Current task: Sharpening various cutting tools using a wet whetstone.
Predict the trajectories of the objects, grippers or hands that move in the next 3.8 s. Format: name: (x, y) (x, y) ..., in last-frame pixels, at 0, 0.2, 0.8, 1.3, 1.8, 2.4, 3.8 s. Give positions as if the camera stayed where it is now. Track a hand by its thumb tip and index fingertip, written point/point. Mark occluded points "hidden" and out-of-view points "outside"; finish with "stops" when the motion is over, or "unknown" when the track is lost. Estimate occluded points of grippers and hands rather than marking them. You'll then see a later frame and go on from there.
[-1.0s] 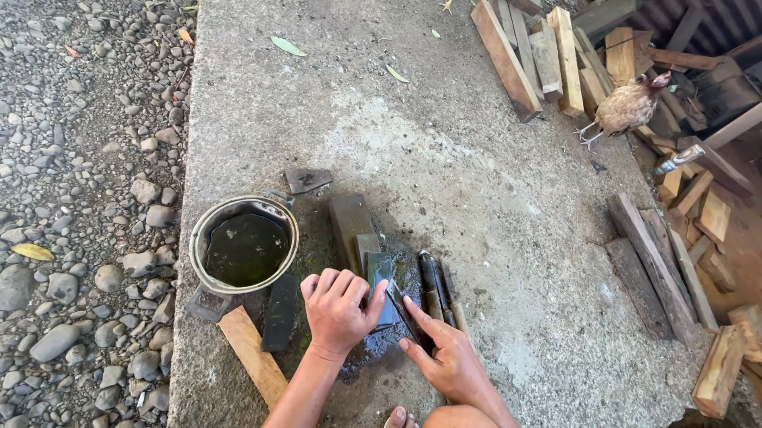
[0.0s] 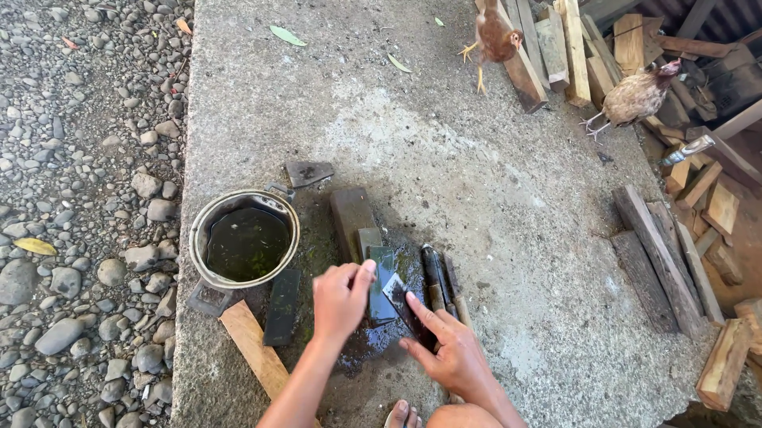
wide chisel with wooden handle: (414, 321) (419, 320) (423, 318) (479, 294) (488, 281) (489, 289) (407, 295)
left hand: (373, 269)/(366, 285) (389, 293)/(385, 300) (395, 283)/(387, 305) (465, 268)/(490, 258) (481, 268)/(507, 260) (489, 321)/(509, 256) (385, 310)/(365, 303)
right hand: (403, 344)/(409, 293) (410, 338)/(412, 292) (421, 337)/(417, 296) (471, 310)/(475, 271) (480, 305)/(492, 272) (482, 310)/(499, 276) (414, 292)/(415, 265)

